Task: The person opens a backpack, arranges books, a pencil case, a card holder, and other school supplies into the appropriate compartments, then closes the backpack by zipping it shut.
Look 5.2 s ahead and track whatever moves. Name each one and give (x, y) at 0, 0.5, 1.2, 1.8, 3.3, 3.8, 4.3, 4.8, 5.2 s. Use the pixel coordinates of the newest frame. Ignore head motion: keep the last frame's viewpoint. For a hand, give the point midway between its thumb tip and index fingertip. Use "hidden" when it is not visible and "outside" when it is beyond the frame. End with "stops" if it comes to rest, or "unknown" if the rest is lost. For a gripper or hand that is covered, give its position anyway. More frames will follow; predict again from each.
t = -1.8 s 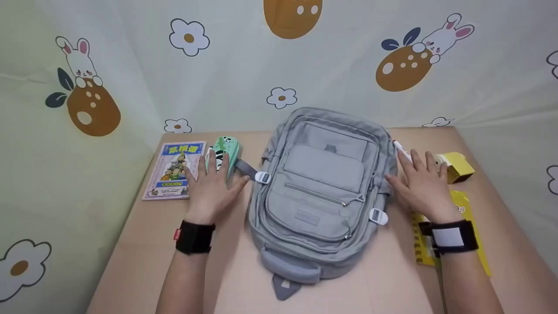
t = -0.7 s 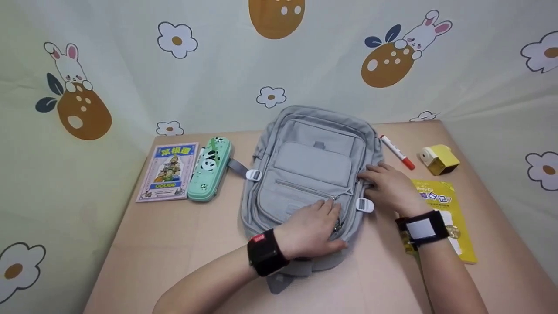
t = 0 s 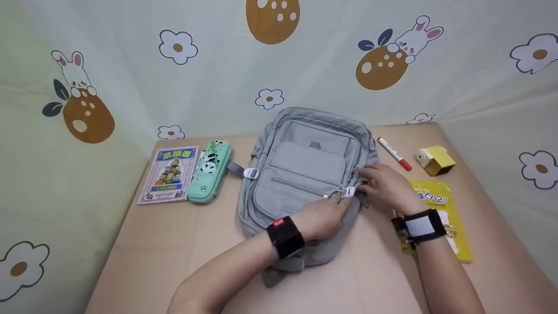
left hand: (344, 208) (340, 202) (339, 202) (339, 204) (314, 236) (313, 235) (301, 247) (291, 241) (292, 232)
right hand: (356, 182) (357, 199) (359, 199) (359, 210) (367, 211) (360, 223) (358, 223) (358, 226) (345, 229)

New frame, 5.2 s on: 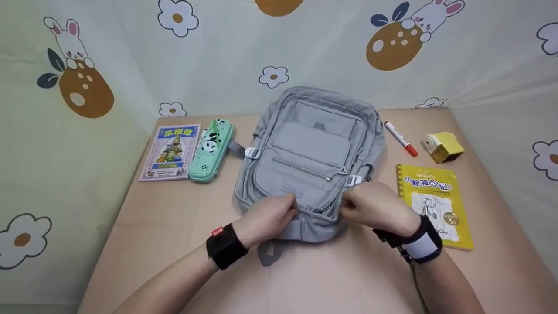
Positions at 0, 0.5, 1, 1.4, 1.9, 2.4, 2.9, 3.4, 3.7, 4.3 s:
left hand: (292, 214) (295, 224) (302, 222) (300, 218) (299, 224) (283, 225) (294, 224) (294, 223) (289, 225) (272, 223)
right hand: (345, 213) (351, 214) (349, 213) (332, 220) (320, 222) (316, 223) (297, 223) (306, 219) (312, 231) (314, 232)

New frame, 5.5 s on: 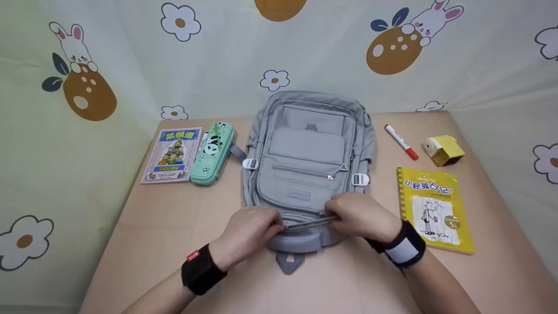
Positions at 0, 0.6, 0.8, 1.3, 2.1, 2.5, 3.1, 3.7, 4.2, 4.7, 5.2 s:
left hand: (278, 229) (275, 231) (267, 226) (247, 215) (247, 218) (246, 215) (234, 191) (235, 191) (234, 189) (235, 175) (238, 159)
right hand: (327, 223) (302, 233) (305, 234) (305, 234) (285, 228) (280, 224) (281, 228) (263, 216) stops

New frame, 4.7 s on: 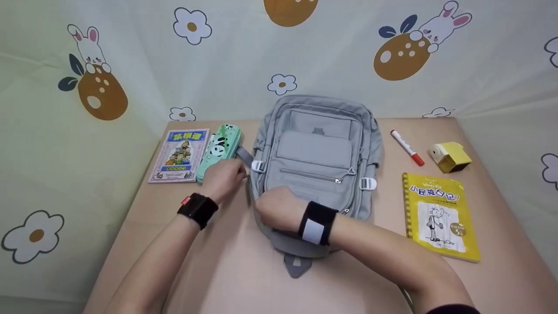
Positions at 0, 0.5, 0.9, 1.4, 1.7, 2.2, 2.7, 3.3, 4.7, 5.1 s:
left hand: (241, 176) (245, 160) (247, 157) (254, 161) (272, 214) (269, 220) (277, 199) (282, 152) stops
right hand: (265, 215) (265, 218) (265, 217) (279, 228) (313, 236) (329, 229) (335, 183) (361, 161) (433, 210) (437, 208)

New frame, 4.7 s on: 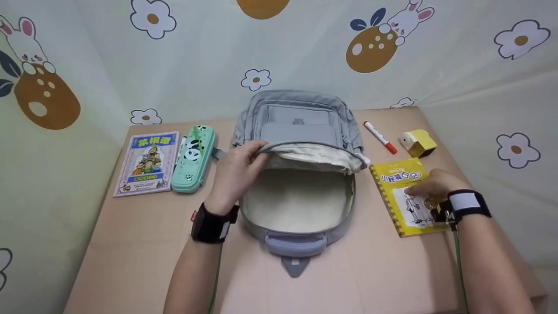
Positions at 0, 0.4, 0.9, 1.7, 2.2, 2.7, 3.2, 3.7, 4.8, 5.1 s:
yellow book: (412, 195) (411, 195) (413, 192) (403, 196) (348, 210) (307, 187) (305, 175) (302, 180) stops
right hand: (409, 194) (412, 192) (423, 181) (411, 182) (364, 195) (325, 172) (325, 150) (330, 162) (341, 155) (343, 150)

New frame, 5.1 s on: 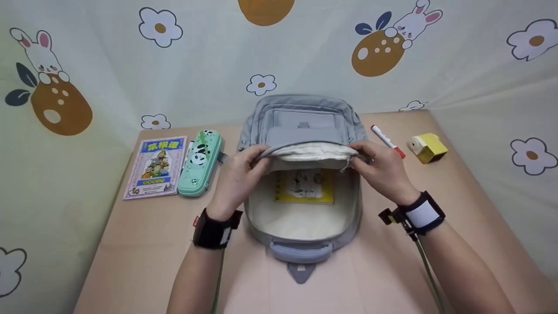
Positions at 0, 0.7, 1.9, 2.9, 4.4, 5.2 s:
pink and blue illustrated book: (155, 167) (155, 167) (156, 166) (144, 144) (281, 227) (313, 182)
left hand: (268, 157) (212, 150) (142, 185) (114, 155) (246, 220) (283, 195)
right hand: (346, 156) (344, 154) (341, 159) (341, 156) (347, 133) (346, 135)

